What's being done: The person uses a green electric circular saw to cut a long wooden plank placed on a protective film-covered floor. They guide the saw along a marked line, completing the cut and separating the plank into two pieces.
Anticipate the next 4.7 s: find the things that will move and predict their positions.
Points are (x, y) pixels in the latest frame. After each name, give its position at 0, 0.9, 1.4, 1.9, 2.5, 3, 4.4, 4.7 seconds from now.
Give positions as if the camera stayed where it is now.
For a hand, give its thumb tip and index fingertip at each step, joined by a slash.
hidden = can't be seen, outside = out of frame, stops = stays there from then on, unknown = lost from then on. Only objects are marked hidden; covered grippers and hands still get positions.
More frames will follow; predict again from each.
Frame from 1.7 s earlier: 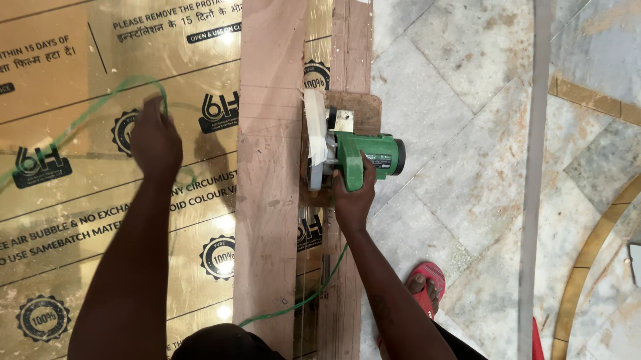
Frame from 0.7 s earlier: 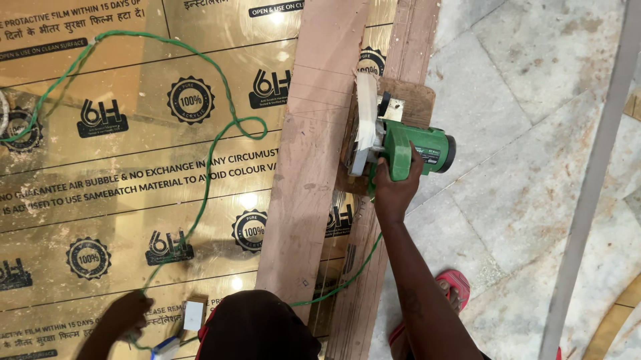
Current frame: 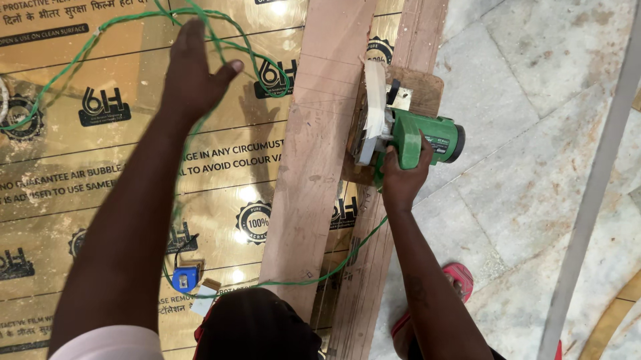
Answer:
green circular saw: (406, 130) (409, 123) (410, 118) (412, 116) (415, 101) (417, 88) (421, 73) (421, 69)
green power cord: (205, 60) (155, 162) (110, 151) (240, 50) (240, 40) stops
left hand: (233, 63)/(197, 18) (187, 264)/(178, 257) (104, 233)/(98, 233) (287, 64)/(269, 22) (317, 65)/(304, 33) (328, 64)/(321, 36) (335, 57)/(329, 29) (336, 58)/(329, 29)
right hand: (389, 149)/(415, 131) (390, 142)/(418, 125) (392, 137)/(420, 117) (394, 134)/(421, 115) (394, 126)/(422, 106) (397, 120)/(425, 99) (399, 105)/(429, 84) (400, 101)/(431, 80)

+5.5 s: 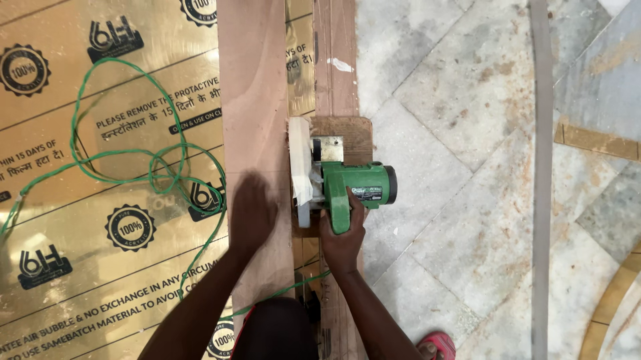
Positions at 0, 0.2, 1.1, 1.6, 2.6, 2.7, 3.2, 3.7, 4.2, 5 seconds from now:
green circular saw: (338, 179) (337, 175) (337, 170) (336, 163) (335, 149) (334, 148) (334, 142) (332, 138) (333, 133) (331, 126)
green power cord: (165, 172) (165, 171) (151, 147) (165, 159) stops
left hand: (275, 200)/(262, 181) (310, 293)/(308, 268) (147, 126)/(152, 119) (257, 123)/(241, 96) (260, 114)/(244, 88) stops
right hand: (323, 212)/(347, 188) (323, 209)/(346, 184) (323, 202)/(347, 178) (323, 199)/(347, 174) (322, 185)/(345, 161) (322, 183)/(345, 159) (323, 179)/(344, 155) (324, 172)/(344, 150) (323, 166)/(344, 144) (322, 156)/(343, 135)

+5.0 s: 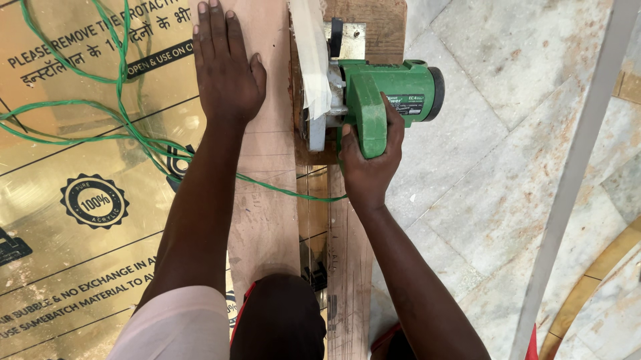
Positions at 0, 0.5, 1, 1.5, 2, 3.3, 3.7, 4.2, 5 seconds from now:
green circular saw: (363, 82) (362, 76) (362, 67) (361, 57) (359, 52) (360, 35) (361, 30) (360, 25) (359, 13)
right hand: (347, 126)/(379, 97) (349, 123)/(378, 91) (349, 113)/(378, 79) (348, 98)/(377, 68) (347, 94)/(376, 63) (347, 79)/(376, 42) (350, 76)/(377, 40) (349, 67)/(378, 31) (350, 54)/(376, 17)

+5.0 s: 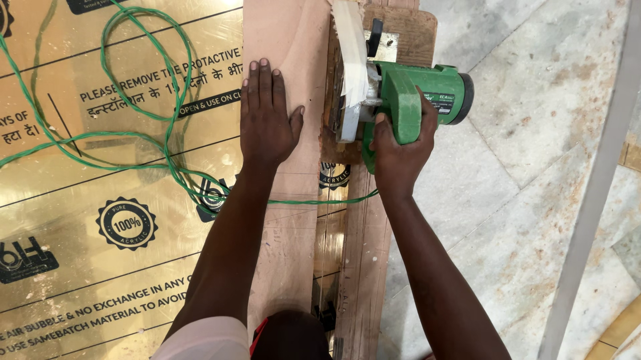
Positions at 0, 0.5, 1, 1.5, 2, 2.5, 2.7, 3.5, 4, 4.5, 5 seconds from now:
green circular saw: (394, 87) (393, 80) (393, 72) (400, 65) (401, 55) (398, 52) (399, 52) (387, 47) (386, 36) (375, 31) (373, 22)
left hand: (300, 105)/(273, 71) (301, 107)/(273, 71) (305, 100)/(287, 63) (319, 11)/outside (316, 9)/outside (314, 10)/outside (316, 9)/outside (313, 9)/outside (312, 8)/outside (309, 12)/outside (310, 8)/outside
right hand: (382, 119)/(408, 91) (382, 110)/(410, 84) (381, 103)/(409, 76) (385, 100)/(413, 76) (385, 90)/(416, 59) (384, 83)/(414, 57) (385, 83)/(414, 57) (382, 72)/(410, 46) (383, 65)/(409, 42) (382, 58)/(401, 37) (383, 49)/(401, 29)

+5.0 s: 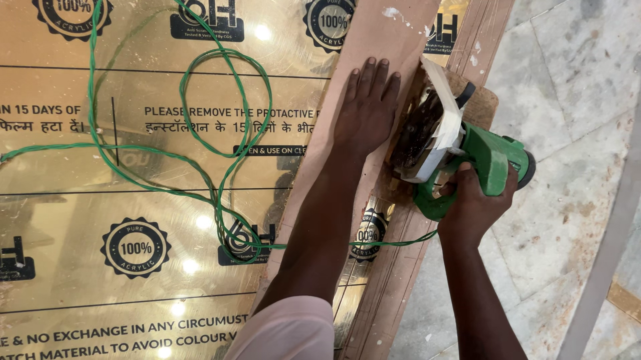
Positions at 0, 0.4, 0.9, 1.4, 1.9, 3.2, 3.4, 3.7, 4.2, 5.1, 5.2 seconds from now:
green circular saw: (462, 140) (463, 138) (467, 134) (471, 130) (482, 121) (496, 94) (487, 93) (482, 97) (485, 94) (501, 84) (501, 82)
left hand: (393, 103)/(395, 74) (400, 109)/(395, 74) (401, 108)/(395, 72) (382, 102)/(394, 73) (386, 103)/(396, 69) (396, 96)/(404, 65) (400, 89)/(405, 61) (407, 89)/(408, 59) (403, 96)/(409, 57) (397, 45)/outside (398, 41)/outside
right hand: (467, 164)/(485, 153) (466, 162)/(487, 150) (469, 157)/(489, 147) (470, 152)/(492, 140) (473, 144)/(499, 132) (472, 131)/(508, 114) (466, 135)/(503, 117) (462, 138)/(497, 121) (465, 133)/(497, 119) (477, 121)/(511, 102) (477, 120)/(513, 101)

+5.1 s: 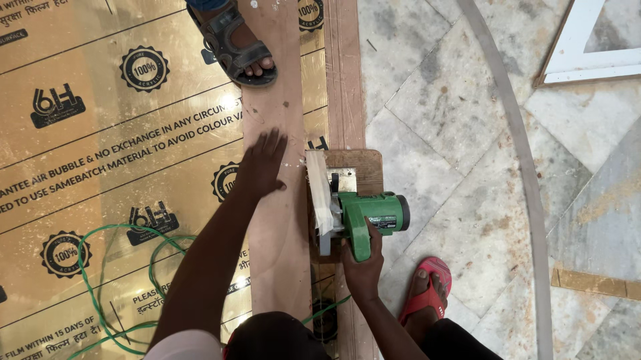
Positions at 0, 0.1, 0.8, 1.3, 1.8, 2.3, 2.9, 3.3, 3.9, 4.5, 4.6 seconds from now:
green circular saw: (353, 208) (352, 207) (352, 190) (353, 184) (352, 176) (353, 171) (353, 170) (353, 169) (353, 161) (351, 151) (351, 148)
green power cord: (135, 270) (135, 270) (135, 270) (135, 270) (135, 270) (135, 270) (204, 305) (195, 293) (177, 148) (134, 169) (134, 169)
left hand: (284, 187)/(283, 136) (284, 182)/(285, 128) (284, 171)/(291, 104) (284, 173)/(292, 105) (285, 173)/(287, 105) (286, 172)/(277, 112) (311, 308)/(317, 287) (232, 299)/(243, 285) (248, 146)/(259, 126) (273, 122)/(280, 104) (273, 122)/(280, 104)
right hand: (344, 243)/(364, 218) (344, 242)/(365, 217) (343, 225)/(365, 201) (343, 217)/(365, 193) (343, 209)/(364, 186) (344, 204)/(366, 180) (344, 199)/(364, 175) (343, 196)/(363, 173) (344, 189)/(363, 165) (342, 179)/(363, 156) (343, 177)/(364, 155)

